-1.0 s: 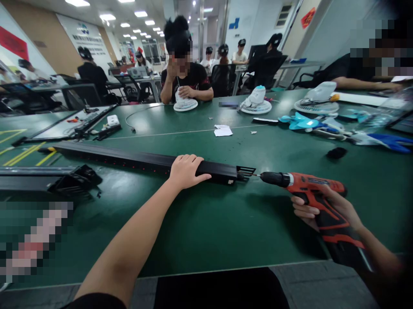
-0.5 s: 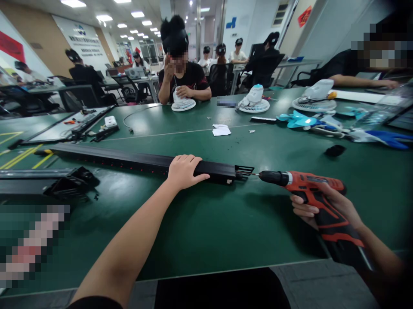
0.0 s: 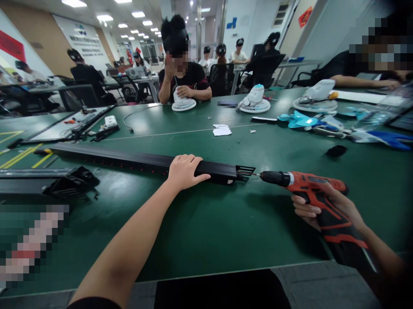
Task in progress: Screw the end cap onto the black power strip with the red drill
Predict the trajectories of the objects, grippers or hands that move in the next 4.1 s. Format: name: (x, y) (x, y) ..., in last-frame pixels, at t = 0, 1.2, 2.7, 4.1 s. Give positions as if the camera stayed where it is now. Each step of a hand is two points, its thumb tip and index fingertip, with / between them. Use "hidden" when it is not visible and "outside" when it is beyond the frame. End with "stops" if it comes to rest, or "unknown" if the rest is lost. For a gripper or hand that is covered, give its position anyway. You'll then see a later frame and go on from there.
right hand: (316, 186)/(302, 185) (307, 188)/(298, 185) (310, 187)/(297, 183) (311, 186)/(301, 187)

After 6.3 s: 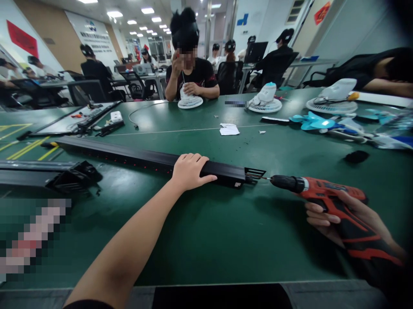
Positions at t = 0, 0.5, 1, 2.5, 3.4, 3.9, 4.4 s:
right hand: (328, 194)/(322, 196) (329, 195)/(323, 198) (329, 195)/(321, 197) (326, 197)/(316, 194) (326, 197)/(311, 191) (326, 198)/(310, 190) (330, 199)/(320, 197)

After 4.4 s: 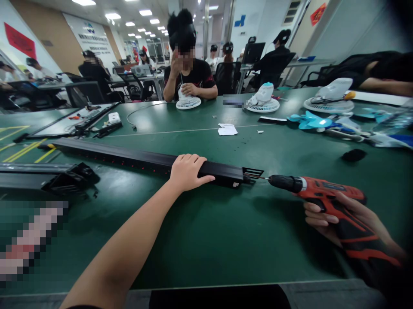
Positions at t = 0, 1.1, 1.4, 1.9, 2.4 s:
right hand: (328, 198)/(318, 196) (331, 204)/(303, 200) (331, 203)/(314, 206) (333, 197)/(322, 207) (332, 195)/(322, 205)

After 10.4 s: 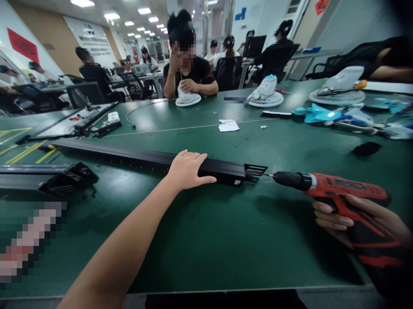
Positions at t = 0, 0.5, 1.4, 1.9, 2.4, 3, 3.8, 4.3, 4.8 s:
left hand: (216, 179)/(207, 157) (216, 177)/(207, 158) (216, 178)/(206, 158) (216, 178)/(206, 157) (215, 179)/(206, 156) (216, 176)/(206, 158) (218, 176)/(206, 159) (217, 176)/(205, 161) (213, 168)/(206, 159)

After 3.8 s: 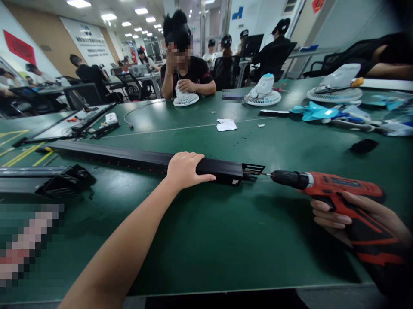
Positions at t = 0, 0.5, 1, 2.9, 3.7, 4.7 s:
left hand: (216, 176)/(204, 159) (215, 176)/(203, 161) (211, 168)/(203, 159) (212, 178)/(205, 157) stops

